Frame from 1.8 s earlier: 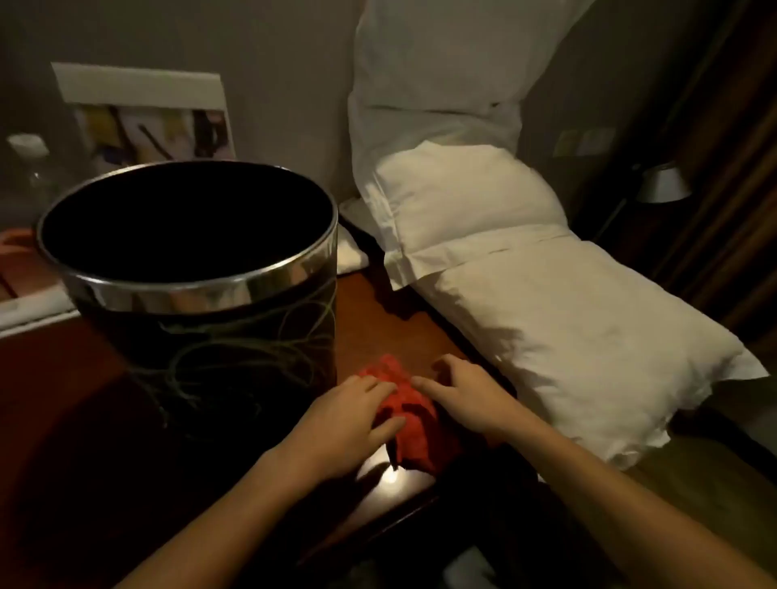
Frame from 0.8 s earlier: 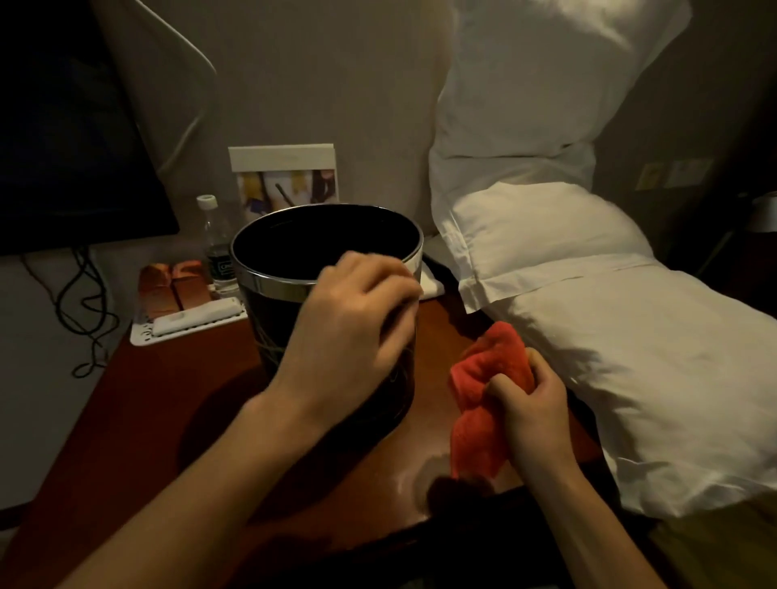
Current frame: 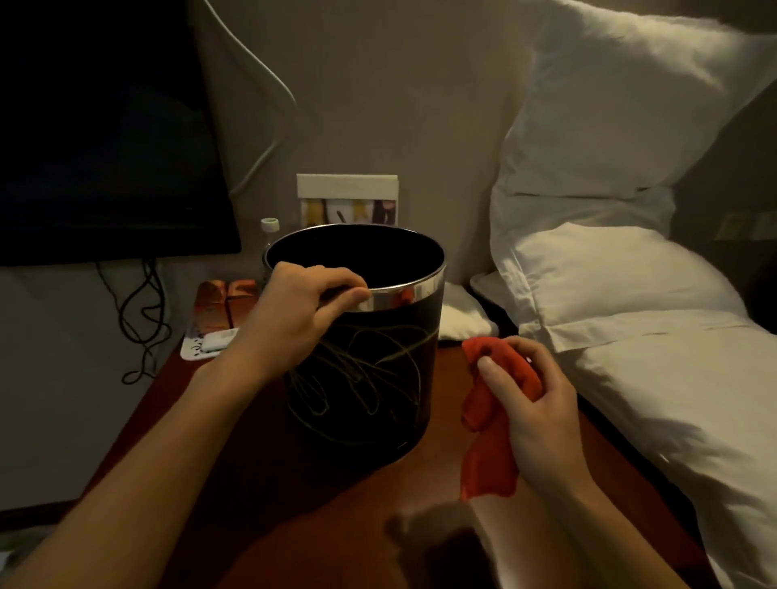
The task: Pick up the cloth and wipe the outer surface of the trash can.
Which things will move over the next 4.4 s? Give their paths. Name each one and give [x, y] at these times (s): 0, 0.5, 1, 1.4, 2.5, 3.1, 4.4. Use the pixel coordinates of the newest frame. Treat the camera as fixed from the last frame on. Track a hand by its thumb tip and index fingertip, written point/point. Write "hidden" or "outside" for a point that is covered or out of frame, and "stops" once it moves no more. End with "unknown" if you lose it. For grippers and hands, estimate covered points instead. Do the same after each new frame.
red cloth: [495, 410] [423, 327] [406, 298] [363, 322] [380, 300] [356, 324] [383, 298]
black trash can with silver rim: [357, 340] [328, 334] [320, 324] [316, 323] [320, 323] stops
left hand: [369, 283]/[373, 285] [325, 285]/[327, 279] [311, 264]/[319, 258] [320, 264]/[320, 262] [320, 260]/[331, 259] [337, 267]/[343, 257] [312, 269]/[312, 261]
right hand: [482, 360]/[491, 345] [405, 318]/[416, 298] [391, 290]/[400, 279] [346, 317]/[356, 301] [361, 296]/[375, 277] [342, 317]/[349, 296] [363, 288]/[376, 274]

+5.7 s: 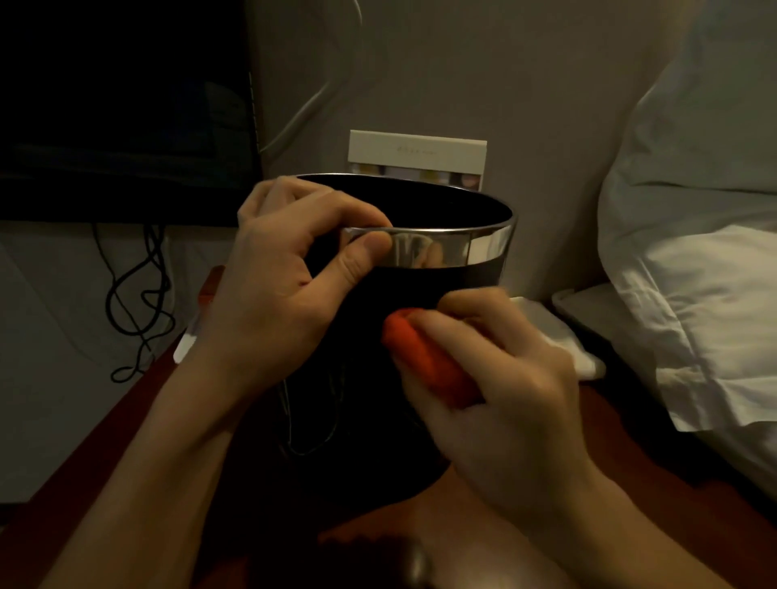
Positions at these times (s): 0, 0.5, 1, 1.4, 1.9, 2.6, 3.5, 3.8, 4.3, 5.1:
red cloth: [427, 359] [493, 316] [657, 273] [594, 301] [584, 307] [428, 344] [507, 297] [438, 345] [445, 333] [487, 319]
left hand: [384, 231]/[393, 221] [378, 231]/[384, 226] [337, 220]/[357, 221] [370, 227]/[376, 226] [393, 242]/[399, 225] [371, 229]/[379, 219] [385, 229]/[392, 220] [382, 230]/[394, 217] [404, 228]/[413, 221] [389, 222]/[393, 219]
right hand: [407, 339]/[421, 306] [453, 295]/[472, 268] [662, 167]/[669, 185] [576, 223]/[589, 211] [561, 229]/[577, 217] [404, 339]/[415, 294] [474, 281]/[492, 250] [415, 337]/[428, 297] [420, 321]/[435, 286] [452, 303]/[466, 274]

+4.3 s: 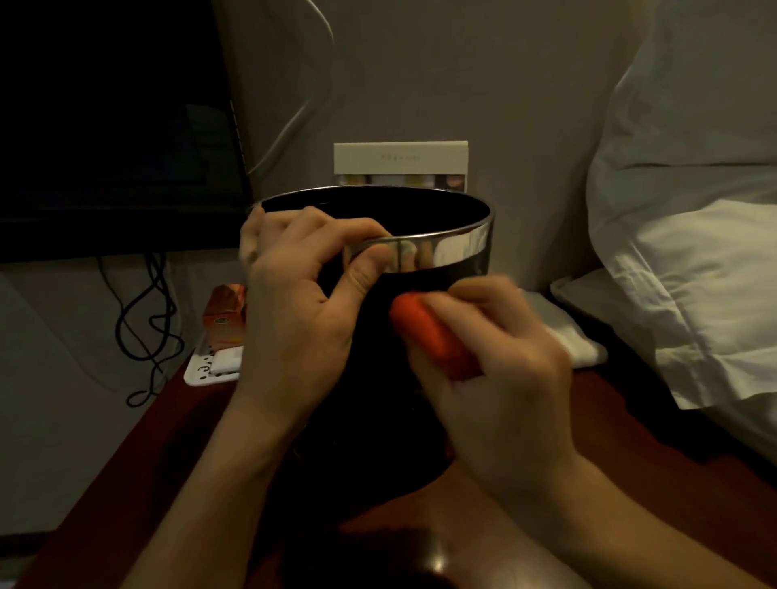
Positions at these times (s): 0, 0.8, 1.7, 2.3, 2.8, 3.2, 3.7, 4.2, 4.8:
red cloth: [432, 335] [469, 318] [439, 349] [495, 292] [459, 332] [438, 366] [408, 384] [441, 351] [517, 292]
left hand: [382, 240]/[390, 232] [367, 236]/[370, 233] [361, 241]/[354, 236] [361, 241]/[360, 239] [365, 237]/[366, 236] [366, 235]/[365, 236] [377, 237]/[374, 236] [365, 239]/[362, 233] [382, 259]/[369, 238]
right hand: [407, 326]/[420, 291] [434, 307]/[447, 278] [409, 344]/[420, 312] [466, 271]/[477, 261] [430, 314]/[443, 288] [417, 355]/[431, 324] [384, 367]/[396, 340] [406, 333]/[427, 303] [494, 264]/[500, 260]

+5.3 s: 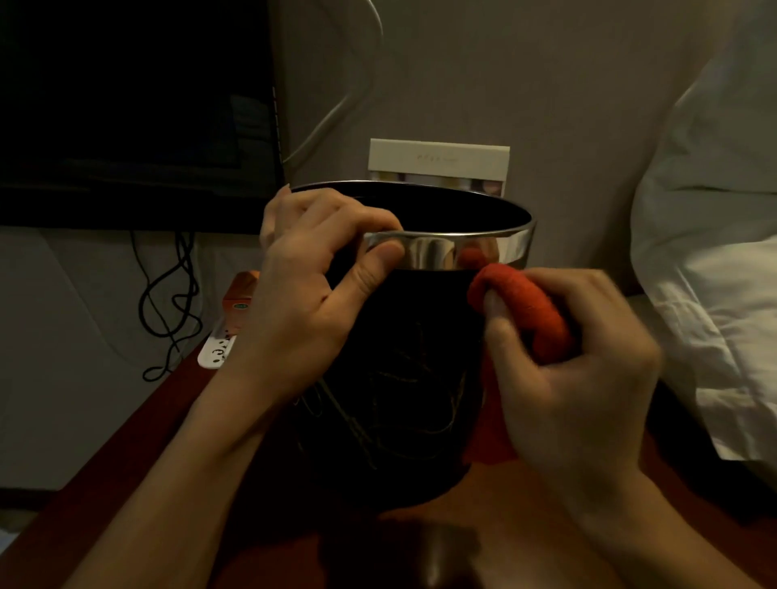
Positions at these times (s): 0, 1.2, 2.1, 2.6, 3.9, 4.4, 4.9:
red cloth: [517, 323] [431, 374] [396, 441] [546, 506] [513, 461] [529, 406] [493, 403]
black trash can with silver rim: [396, 342] [384, 341] [380, 347] [400, 391] [419, 373] [412, 374] [406, 375]
left hand: [400, 238]/[405, 226] [407, 234]/[412, 221] [412, 239]/[420, 224] [576, 259]/[527, 248] [509, 288]/[431, 269] unknown
right hand: [491, 304]/[504, 290] [413, 355]/[424, 328] [375, 419]/[382, 390] [543, 472]/[541, 444] [484, 420]/[509, 409] [505, 363]/[520, 356] [462, 376]/[476, 365]

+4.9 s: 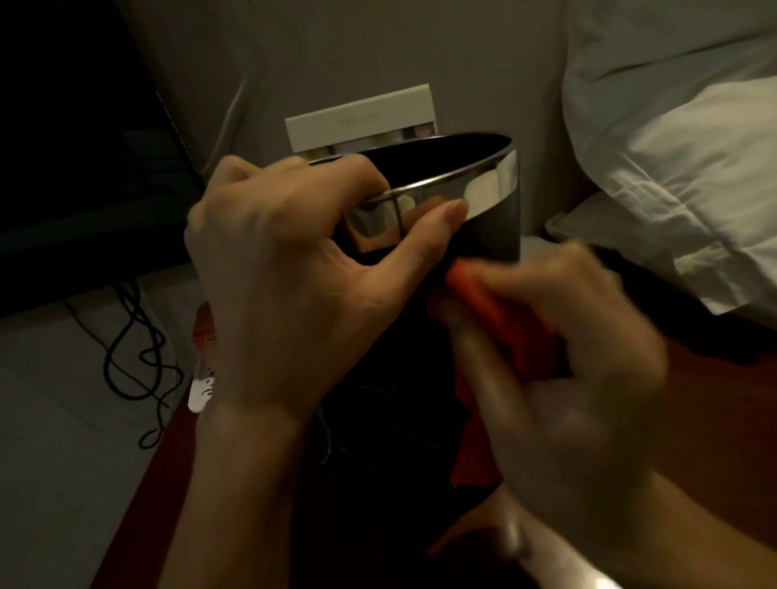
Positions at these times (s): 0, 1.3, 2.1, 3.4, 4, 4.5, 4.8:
red cloth: [500, 333] [545, 386] [451, 392] [590, 360] [582, 301] [509, 373] [520, 344]
black trash can with silver rim: [403, 335] [412, 341] [400, 342] [410, 319] [434, 319] [427, 325] [425, 328]
left hand: [460, 192]/[402, 207] [464, 176]/[393, 215] [457, 173]/[391, 215] [505, 178]/[436, 179] [434, 189]/[397, 194] [432, 188]/[396, 195] [439, 186]/[404, 184]
right hand: [460, 318]/[470, 302] [504, 373]/[514, 357] [431, 358]/[430, 332] [554, 320]/[575, 304] [553, 263]/[563, 248] [476, 349]/[486, 319] [488, 322]/[502, 296]

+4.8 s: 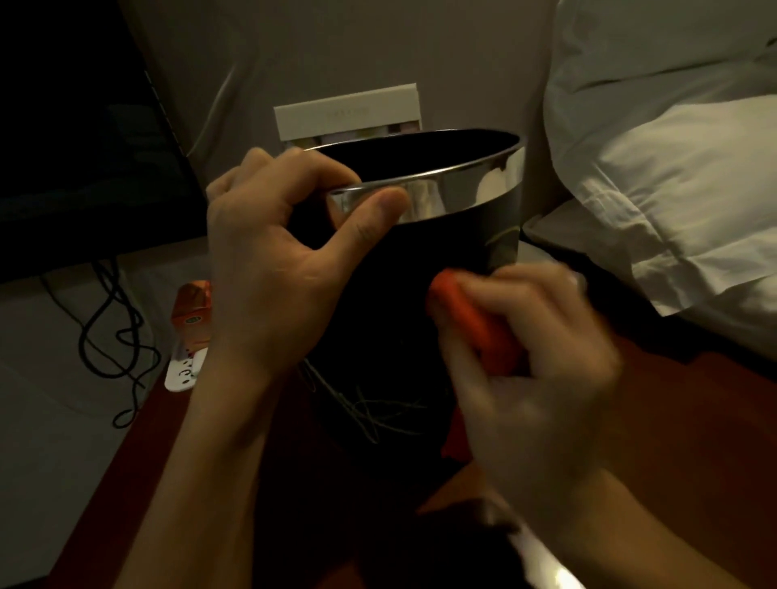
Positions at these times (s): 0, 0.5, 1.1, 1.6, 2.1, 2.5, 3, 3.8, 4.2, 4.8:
red cloth: [474, 330] [447, 355] [588, 315] [545, 265] [515, 313] [528, 292] [525, 299] [548, 400] [512, 335] [532, 291]
black trash can with silver rim: [386, 311] [383, 312] [408, 309] [413, 303] [410, 306] [408, 308] [409, 308] [401, 313] [404, 312] [406, 316]
left hand: [402, 184]/[372, 180] [399, 183]/[370, 182] [434, 178]/[401, 202] [463, 172]/[424, 186] [464, 173]/[428, 186] [461, 169]/[426, 183] [459, 175]/[425, 187] [409, 176]/[393, 195] [462, 190]/[430, 187] [464, 184]/[428, 185]
right hand: [446, 310]/[461, 287] [421, 333]/[427, 306] [545, 268]/[557, 257] [505, 240]/[521, 235] [471, 273]/[486, 267] [491, 253]/[507, 249] [485, 260]/[501, 252] [527, 347]/[541, 340] [471, 294]/[487, 273] [495, 251]/[511, 241]

